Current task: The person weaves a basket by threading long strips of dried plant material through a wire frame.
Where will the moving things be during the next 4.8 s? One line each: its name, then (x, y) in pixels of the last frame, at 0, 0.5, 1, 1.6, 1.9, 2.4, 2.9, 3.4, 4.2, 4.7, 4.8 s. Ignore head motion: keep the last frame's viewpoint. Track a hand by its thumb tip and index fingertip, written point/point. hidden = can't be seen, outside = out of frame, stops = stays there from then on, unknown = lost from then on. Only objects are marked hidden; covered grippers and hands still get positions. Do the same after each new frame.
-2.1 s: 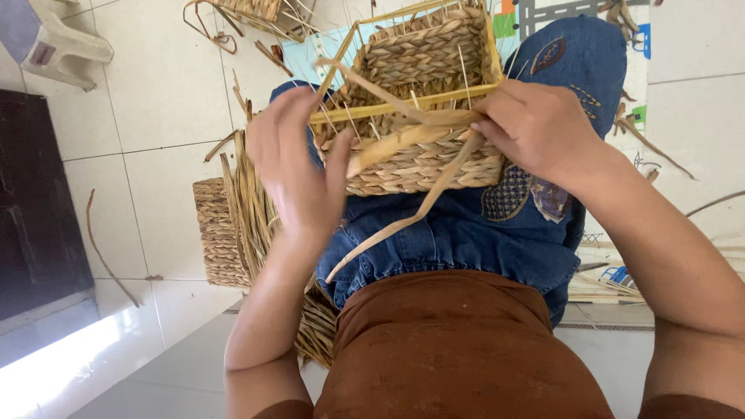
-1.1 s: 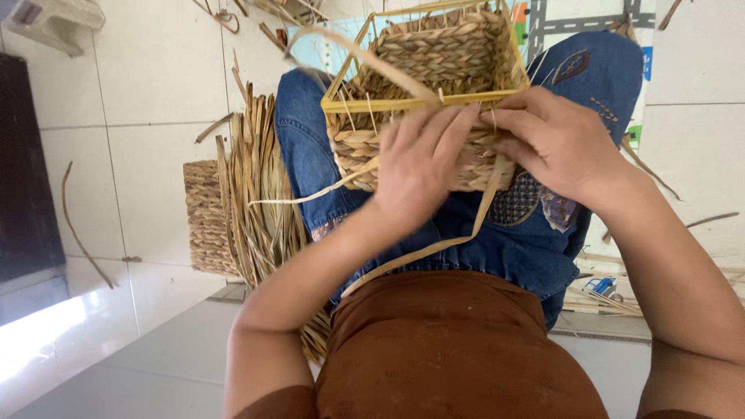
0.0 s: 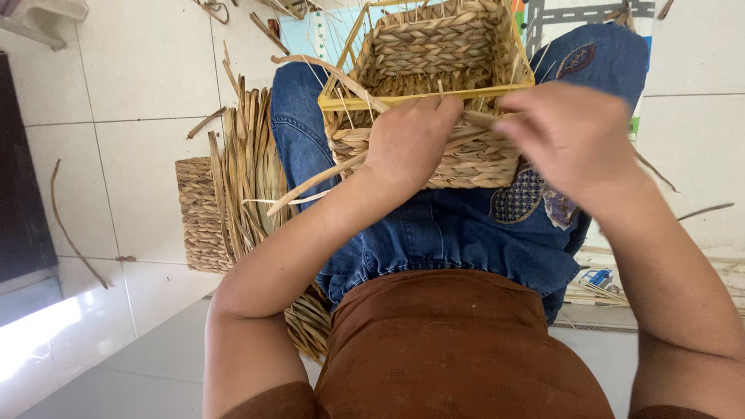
long dried plant strip: (471, 118) (424, 58) (399, 51) (599, 52) (530, 136) (543, 193) (527, 151) (450, 74) (360, 82) (356, 72) (356, 72)
wide tapered dried plant strip: (320, 194) (328, 193) (417, 209) (275, 219) (265, 214) (373, 213) (368, 213) (367, 208) (368, 211) (365, 216) (365, 216)
curved dried plant strip: (343, 79) (344, 80) (432, 194) (338, 272) (343, 263) (385, 206) stops
left hand: (444, 121)/(446, 114) (426, 149)/(428, 130) (354, 268)/(371, 233) (512, 124)/(515, 118) (499, 109)/(501, 99) (482, 108)/(481, 108) (453, 109)/(462, 103) (402, 44)/(410, 45) (469, 117)/(466, 107) (479, 64)/(470, 92) (476, 60)/(466, 101)
right hand: (507, 102)/(514, 103) (490, 118)/(493, 116) (488, 115)/(496, 112) (505, 131)/(534, 101) (507, 131)/(512, 118) (501, 121)/(503, 112) (498, 131)/(506, 123) (502, 129)/(537, 80) (499, 118)/(534, 83) (456, 135)/(456, 119) (448, 148)/(449, 125)

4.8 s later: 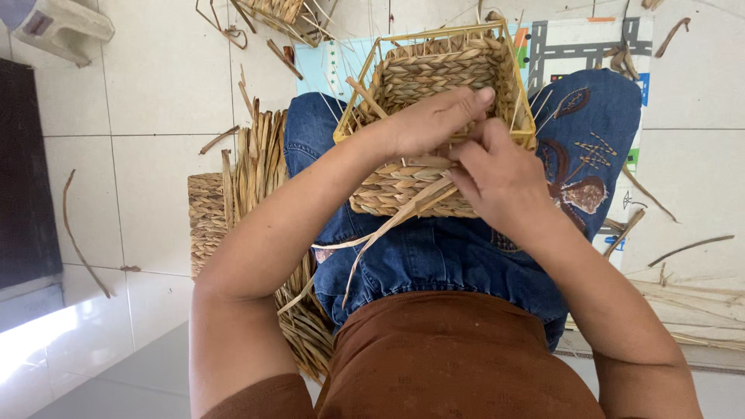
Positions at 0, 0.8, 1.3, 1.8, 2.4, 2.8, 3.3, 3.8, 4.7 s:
woven basket with yellow wire frame: (436, 119) (439, 129) (449, 127) (452, 111) (450, 109) (457, 112) (452, 123) (449, 126) (440, 124)
long dried plant strip: (370, 102) (605, 179) (611, 177) (612, 166) (588, 160) (596, 174) (594, 182) (583, 182) (576, 182)
wide tapered dried plant strip: (372, 236) (283, 238) (310, 218) (333, 200) (332, 200) (336, 200) (364, 207) (360, 227) (437, 96)
curved dried plant strip: (387, 227) (347, 296) (310, 293) (310, 284) (311, 277) (316, 278) (360, 233) (410, 223) (471, 95)
left hand: (482, 96)/(470, 131) (488, 221)/(481, 167) (474, 175)/(488, 167) (466, 170)/(474, 151) (452, 165)/(462, 142) (466, 158)/(472, 136) (455, 178)/(464, 164) (458, 128)/(463, 118) (499, 157)/(495, 158)
right hand: (453, 175)/(455, 154) (686, 161)/(617, 176) (684, 160)/(609, 180) (609, 209)/(557, 236) (486, 155)/(529, 115) (501, 160)/(532, 127) (483, 182)/(518, 152) (482, 176)/(515, 150) (475, 183)/(514, 149)

